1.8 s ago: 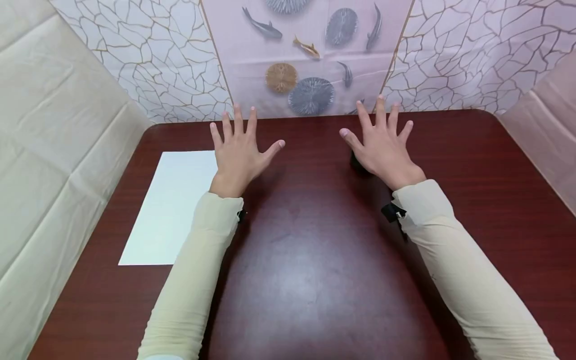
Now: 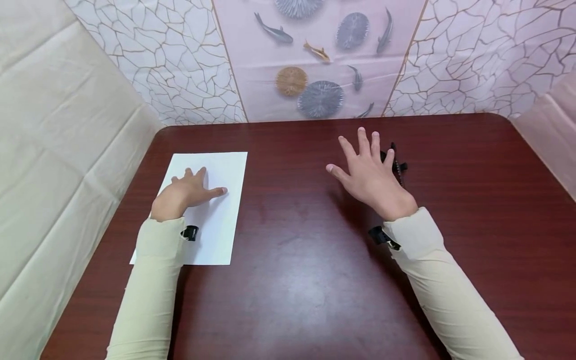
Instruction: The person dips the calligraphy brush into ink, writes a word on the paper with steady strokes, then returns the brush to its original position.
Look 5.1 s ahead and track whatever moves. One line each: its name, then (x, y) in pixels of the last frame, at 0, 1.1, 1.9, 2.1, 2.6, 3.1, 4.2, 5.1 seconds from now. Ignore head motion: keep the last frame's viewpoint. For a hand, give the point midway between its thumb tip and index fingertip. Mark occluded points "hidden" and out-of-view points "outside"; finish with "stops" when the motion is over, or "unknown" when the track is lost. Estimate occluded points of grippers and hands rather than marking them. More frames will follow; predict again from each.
white sheet of paper: (194, 206) (203, 208) (224, 213) (228, 213) (241, 217) (251, 221) (256, 220) (282, 215)
left hand: (221, 179) (230, 187) (254, 194) (258, 196) (275, 206) (286, 215) (281, 215) (264, 216)
right hand: (340, 150) (333, 156) (326, 166) (325, 168) (317, 178) (312, 198) (314, 208) (340, 222)

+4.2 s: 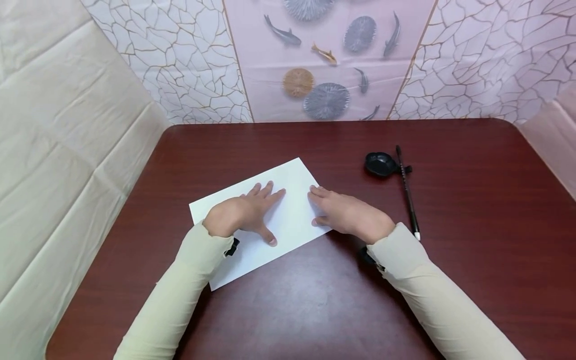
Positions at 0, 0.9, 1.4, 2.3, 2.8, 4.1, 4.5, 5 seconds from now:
white sheet of paper: (261, 218) (286, 215) (296, 216) (323, 226) (327, 224) stops
left hand: (286, 215) (268, 215) unknown
right hand: (318, 208) (344, 223) (352, 235) (358, 228) (355, 230) (378, 195) (419, 195) (421, 207)

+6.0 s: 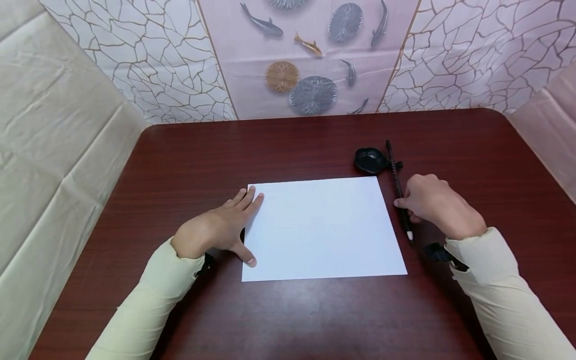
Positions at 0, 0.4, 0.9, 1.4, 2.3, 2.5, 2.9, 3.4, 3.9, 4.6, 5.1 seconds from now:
black calligraphy brush: (399, 189) (400, 186) (410, 161) (427, 125) (438, 123) (435, 125) (420, 122) (418, 126) (417, 128) (420, 122) (416, 125)
right hand: (406, 211) (408, 207) (414, 181) (418, 157) (407, 144) (406, 142) (398, 137) stops

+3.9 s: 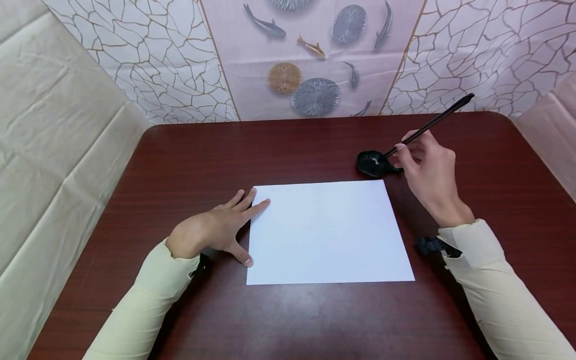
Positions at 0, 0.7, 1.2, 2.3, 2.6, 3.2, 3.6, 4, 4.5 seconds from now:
black calligraphy brush: (420, 131) (424, 126) (420, 129) (426, 124) (428, 122) (421, 125) (422, 124) (431, 118) (423, 124)
right hand: (403, 144) (405, 141) (404, 142) (407, 139) (407, 139) (404, 143) (404, 141) (407, 135) (388, 142)

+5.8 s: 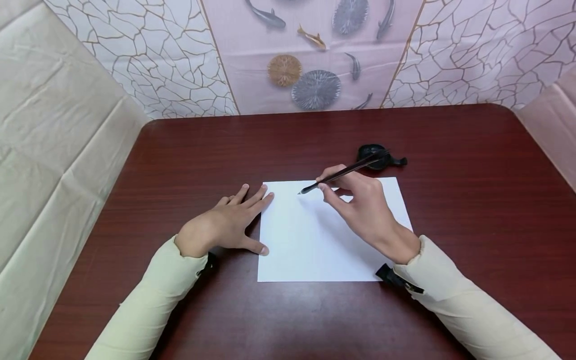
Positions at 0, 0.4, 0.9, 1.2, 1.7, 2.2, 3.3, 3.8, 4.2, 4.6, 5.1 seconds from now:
right hand: (325, 183) (323, 186) (322, 189) (318, 195) (317, 197) (321, 189) (323, 195) (323, 197) (325, 193) (326, 187) (330, 180)

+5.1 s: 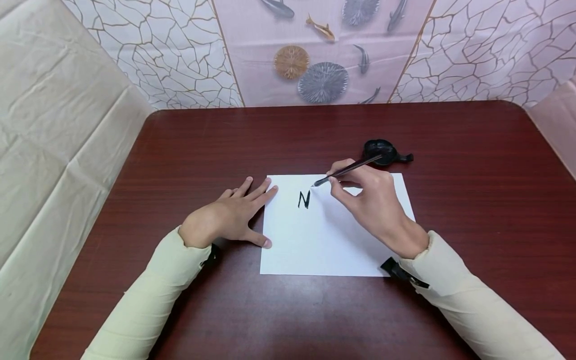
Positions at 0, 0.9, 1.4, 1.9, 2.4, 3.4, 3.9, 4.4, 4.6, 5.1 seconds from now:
black calligraphy brush: (346, 171) (359, 175) (354, 178) (351, 179) (352, 178) (362, 168) (368, 164) (375, 163) stops
right hand: (336, 176) (345, 180) (341, 184) (341, 187) (343, 190) (351, 180) (356, 173) (360, 171) stops

